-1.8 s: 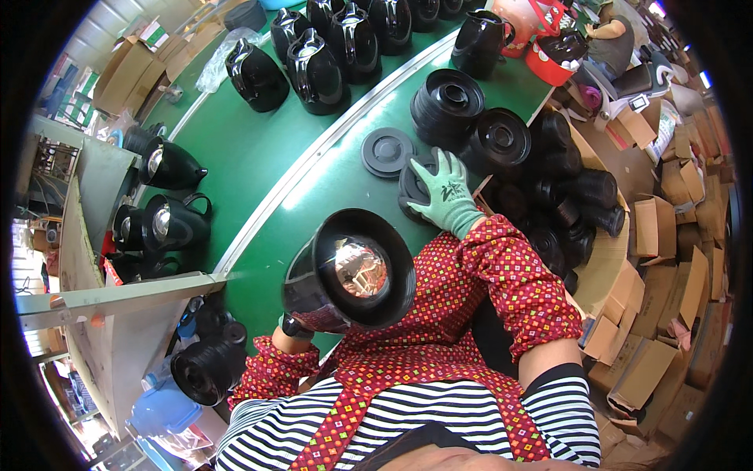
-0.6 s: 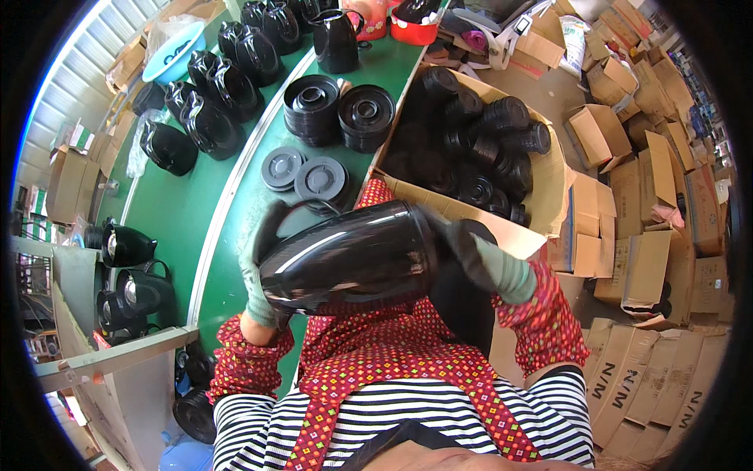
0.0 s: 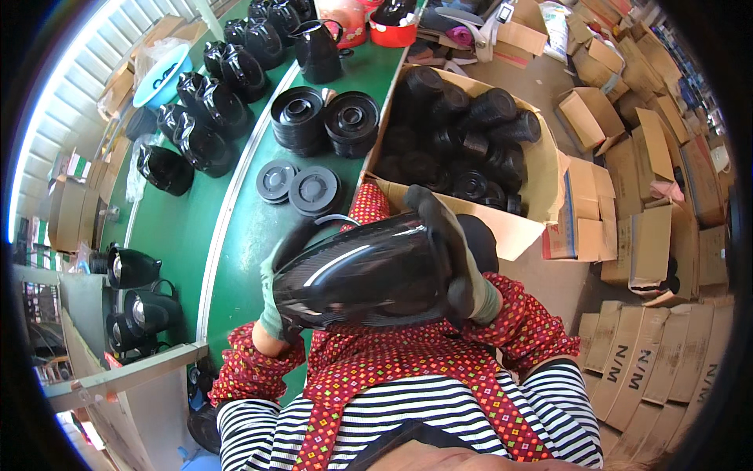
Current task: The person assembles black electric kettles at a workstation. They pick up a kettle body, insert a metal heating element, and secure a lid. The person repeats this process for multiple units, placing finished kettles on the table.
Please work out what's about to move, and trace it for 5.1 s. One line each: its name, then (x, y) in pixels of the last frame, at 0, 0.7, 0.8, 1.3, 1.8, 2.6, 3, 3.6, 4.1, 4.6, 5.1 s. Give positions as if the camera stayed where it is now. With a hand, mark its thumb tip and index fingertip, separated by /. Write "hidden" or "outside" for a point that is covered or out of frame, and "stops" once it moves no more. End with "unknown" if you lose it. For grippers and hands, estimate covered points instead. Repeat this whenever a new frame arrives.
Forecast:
black kettle body: (359, 271) (352, 267) (355, 269) (370, 240) (426, 258) (385, 270) (375, 274) (426, 260) (429, 265) (430, 257) (451, 254)
round black plastic lid: (445, 264) (432, 255) (417, 260) (449, 239) hidden hidden hidden hidden hidden hidden hidden
left hand: (323, 269)/(305, 217) (329, 279)/(309, 214) (345, 284)/(346, 250) (337, 238)/(328, 201) (385, 294)/(354, 203) (383, 315)/(382, 276) (377, 310)/(371, 277) (420, 315)/(348, 219) (414, 320)/(351, 240) (415, 324)/(354, 242) (414, 333)/(369, 252)
right hand: (466, 234)/(405, 190) (461, 254)/(410, 199) (429, 336)/(412, 221) (446, 215)/(422, 191) (417, 264)/(409, 224) (436, 299)/(431, 222) (405, 298)/(377, 261) (448, 292)/(471, 239) (486, 243)/(468, 228) (485, 228)/(463, 217) (492, 211)/(463, 209)

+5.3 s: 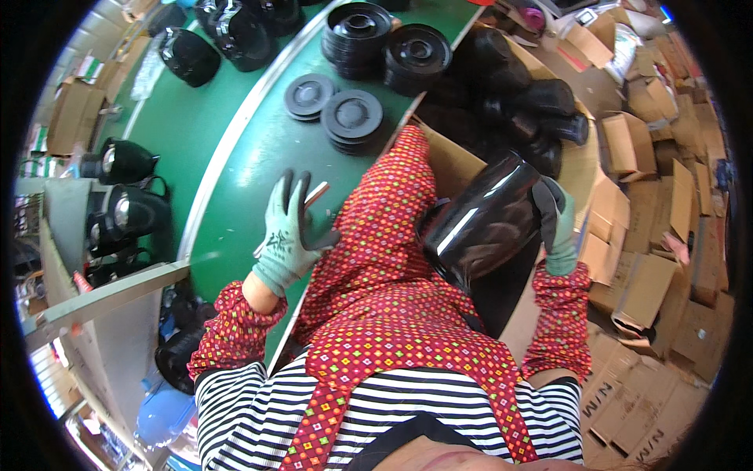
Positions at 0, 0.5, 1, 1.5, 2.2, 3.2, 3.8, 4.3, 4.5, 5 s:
black kettle body: (485, 221) (449, 253) (475, 213) (488, 256) (464, 232) (458, 244) (349, 170) (221, 65) stops
black kettle body: (139, 212) (139, 212) (139, 212) (139, 212) (139, 212) (139, 212) (139, 212) (139, 212) (139, 212) (137, 197)
round black plastic lid: (535, 194) (449, 209) (472, 198) (464, 207) (451, 218) (465, 204) hidden hidden hidden hidden
metal T-handle wrench: (301, 212) (321, 176) (513, 125) (485, 162) (459, 197) (350, 153) (324, 184) (305, 207) stops
left hand: (334, 237)/(305, 173) (309, 204)/(301, 167) (482, 145)/(485, 119) (508, 209)/(532, 185) (443, 186)/(454, 145) (320, 164)/(313, 162) (308, 251)/(297, 198) (212, 72)/(220, 77) (225, 68)/(213, 77) (159, 199)/(142, 205)
right hand: (533, 186)/(525, 180) (458, 222)/(447, 199) (461, 155)/(450, 139) (454, 188)/(448, 165) (464, 194)/(464, 163) (460, 242)/(477, 188) (422, 109)/(381, 111) (368, 157)/(363, 150) (368, 161)/(363, 155) (362, 161)/(352, 158)

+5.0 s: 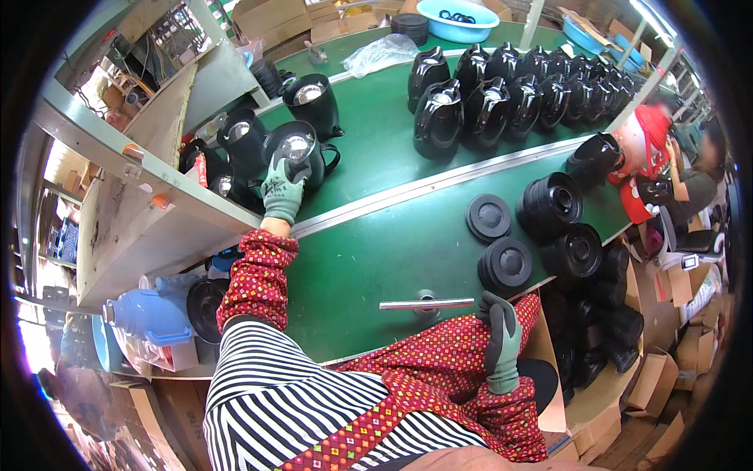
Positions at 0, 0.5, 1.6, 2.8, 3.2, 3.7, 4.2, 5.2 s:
black kettle body: (295, 155) (504, 287) (434, 299) (538, 380) (516, 381) (528, 390) (524, 389) (533, 374)
round black plastic lid: (508, 263) hidden (499, 258) (563, 397) (546, 401) (540, 408) (533, 409) (539, 390)
left hand: (307, 173)/(289, 162) (446, 319)/(457, 299) (420, 288)/(438, 274) (478, 352)/(498, 307) (461, 346)/(473, 306) (470, 356)/(493, 320) (469, 353)/(495, 313) (508, 334)/(522, 307)
right hand: (495, 307)/(487, 296) (512, 289)/(505, 264) (479, 273)/(507, 234) (559, 425)/(587, 367) (529, 419)/(585, 380) (572, 420)/(569, 367) (573, 410)/(563, 361) (557, 388)/(565, 357)

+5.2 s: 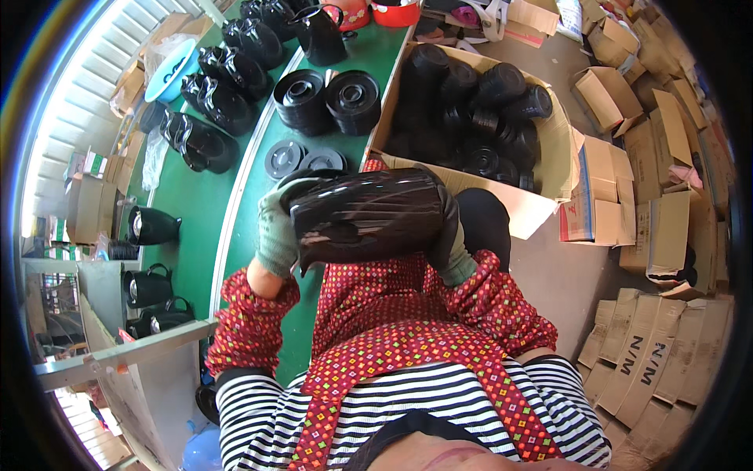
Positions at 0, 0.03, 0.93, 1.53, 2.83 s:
black kettle body: (366, 217) (367, 219) (380, 225) (378, 213) (405, 238)
metal T-handle wrench: (297, 251) (297, 251) (297, 251) (297, 251) (341, 197)
left hand: (331, 214)/(326, 185) (331, 212)/(325, 185) (368, 280)/(379, 228) (389, 255)/(368, 196) (318, 244)/(319, 201)
right hand: (441, 195)/(421, 167) (439, 198)/(419, 171) (418, 270)/(383, 229) (418, 248)/(421, 166) (419, 207)/(398, 181)

